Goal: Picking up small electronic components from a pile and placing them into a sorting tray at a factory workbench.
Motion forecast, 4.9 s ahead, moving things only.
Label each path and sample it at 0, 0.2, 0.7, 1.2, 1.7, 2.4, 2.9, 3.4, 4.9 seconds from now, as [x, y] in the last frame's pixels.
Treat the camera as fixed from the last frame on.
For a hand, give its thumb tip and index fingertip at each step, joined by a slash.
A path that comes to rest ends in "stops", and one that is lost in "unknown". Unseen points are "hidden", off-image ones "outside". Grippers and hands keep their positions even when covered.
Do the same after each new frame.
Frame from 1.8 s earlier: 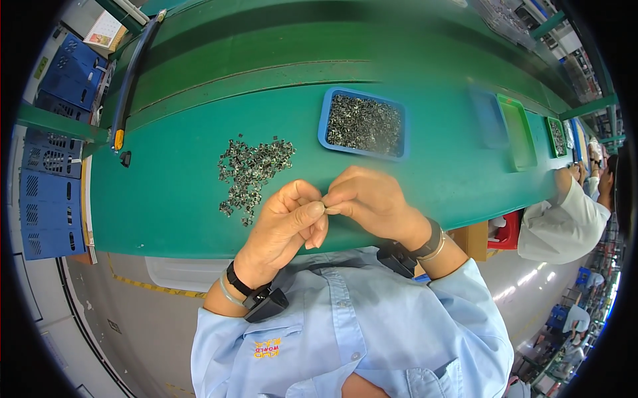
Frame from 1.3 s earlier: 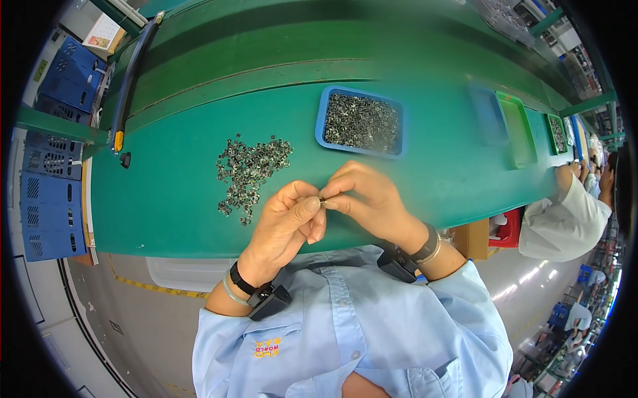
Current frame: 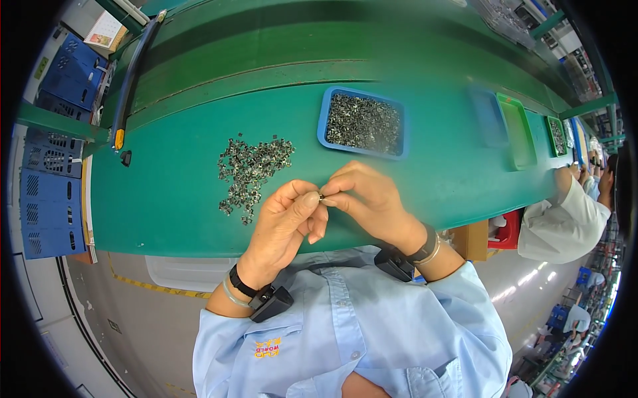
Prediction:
small black and metal electronic component: [322, 197] [319, 195] [318, 194] [320, 192] [322, 192] [320, 189] [320, 187] [324, 183] hidden
right hand: [327, 201]/[328, 192] [326, 201]/[327, 192] [324, 200]/[326, 190] [325, 197]/[328, 189] [328, 196]/[326, 187] [326, 195]/[325, 185] [325, 192]/[323, 183] [331, 187]/[330, 179] [324, 186]/[324, 174]

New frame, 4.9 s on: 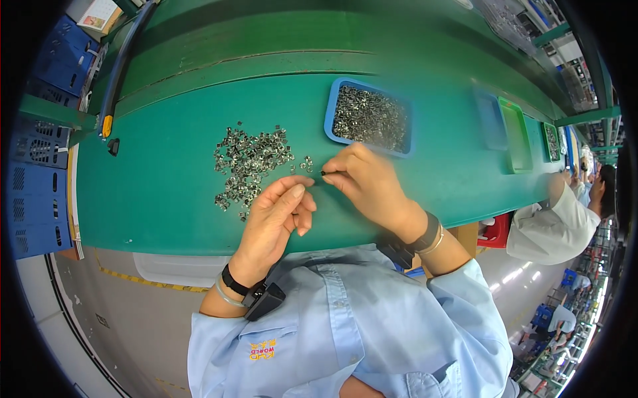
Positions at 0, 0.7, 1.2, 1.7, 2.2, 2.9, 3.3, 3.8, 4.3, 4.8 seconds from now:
small black and metal electronic component: [323, 173] [337, 190] [341, 191] [334, 191] [336, 189] [341, 192] [344, 202] [340, 201] [333, 202] [331, 205]
left hand: [298, 188]/[310, 183] [330, 191]/[338, 188] [333, 190]/[340, 191] [327, 193]/[338, 189] [329, 192]/[338, 187] [330, 197]/[338, 193] [336, 203]/[338, 204] [333, 201]/[336, 204] [320, 199]/[329, 197] [320, 199]/[324, 200]
right hand: [329, 182]/[329, 170] [343, 196]/[346, 184] [347, 197]/[348, 187] [343, 195]/[338, 187] [343, 191]/[339, 182] [350, 197]/[346, 186] [350, 208]/[344, 193] [348, 201]/[345, 193] [341, 205]/[341, 197] [336, 206]/[335, 200]

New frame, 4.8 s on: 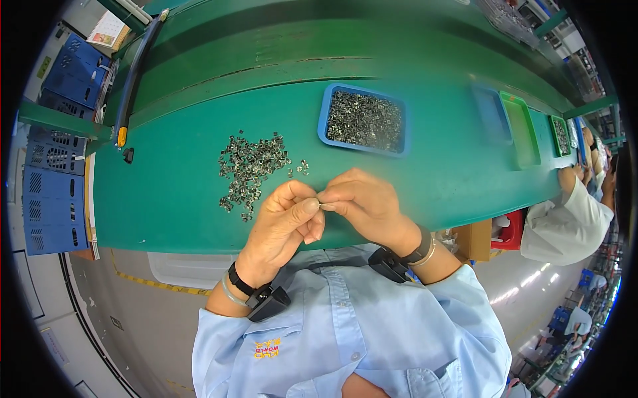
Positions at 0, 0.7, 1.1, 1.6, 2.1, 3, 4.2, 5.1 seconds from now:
small black and metal electronic component: [320, 204] [322, 195] [323, 196] [324, 192] [326, 192] [324, 191] hidden hidden
left hand: [308, 198]/[314, 199] [310, 192]/[317, 195] [312, 192]/[317, 195] [313, 191]/[318, 193] [316, 192]/[321, 193] [312, 186]/[320, 194] [293, 188]/[306, 174] [281, 191]/[292, 183]
right hand: [326, 205]/[324, 199] [325, 201]/[325, 192] [326, 200]/[325, 192] [327, 197]/[325, 190] [330, 196]/[328, 189] [332, 194]/[326, 189] [355, 143]/[354, 131] [341, 178]/[337, 168]

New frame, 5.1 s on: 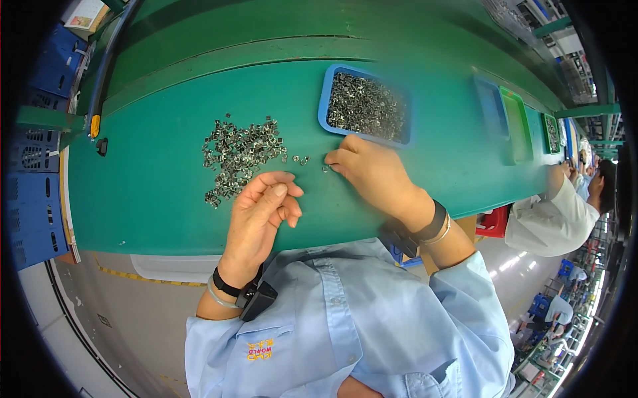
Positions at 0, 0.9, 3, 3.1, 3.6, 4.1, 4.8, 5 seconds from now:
small black and metal electronic component: hidden [326, 181] [336, 186] [338, 186] [338, 186] [342, 186] [341, 195] [340, 200]
left hand: [276, 185]/[288, 175] [315, 178]/[328, 185] [324, 187]/[335, 185] [325, 187]/[335, 185] [329, 185]/[333, 192] [331, 185]/[332, 191] [327, 190]/[333, 192] [328, 193]/[331, 196]
right hand: [340, 169]/[336, 158] [335, 184]/[330, 171] [344, 192]/[345, 181] [345, 191]/[345, 181] [344, 191]/[346, 181] [343, 193]/[346, 183] [345, 198]/[349, 190] [344, 200]/[348, 194]

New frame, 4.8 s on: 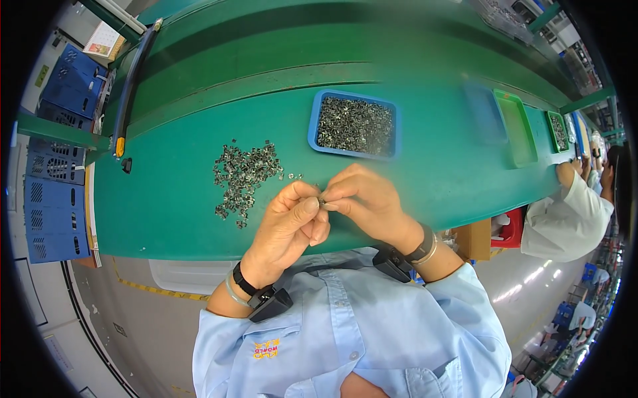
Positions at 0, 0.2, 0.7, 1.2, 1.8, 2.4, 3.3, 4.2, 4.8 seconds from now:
small black and metal electronic component: [316, 185] [316, 185] [316, 185] [316, 185] [316, 185] [315, 197] [321, 204] [321, 208] [317, 219]
left hand: [309, 198]/[316, 200] [308, 200]/[313, 204] [312, 198]/[317, 202] [316, 203]/[320, 204] [278, 192]/[289, 190] [304, 195]/[311, 197] [308, 197]/[319, 205] [308, 205]/[315, 209] [304, 211]/[312, 212]
right hand: [327, 206]/[328, 198] [325, 208]/[328, 202] [329, 207]/[330, 200] [330, 207]/[332, 202] [358, 141]/[359, 132] [324, 200]/[318, 189] [330, 205]/[329, 198] [327, 211]/[328, 203] [323, 220]/[323, 214]

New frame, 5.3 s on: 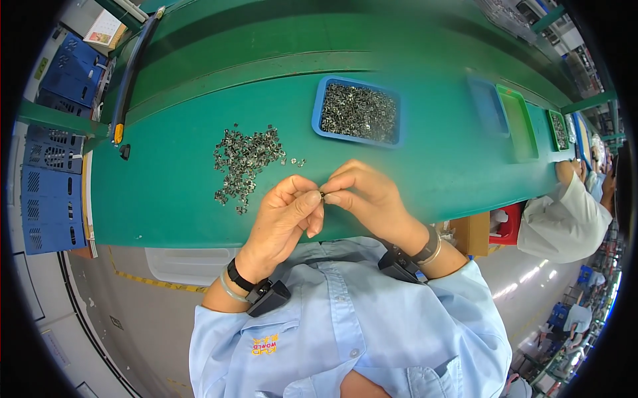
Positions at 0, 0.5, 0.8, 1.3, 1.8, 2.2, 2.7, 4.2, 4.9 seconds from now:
small black and metal electronic component: [301, 163] [301, 163] [301, 163] [301, 163] [301, 163] [301, 163] [301, 163] [301, 161] [320, 179]

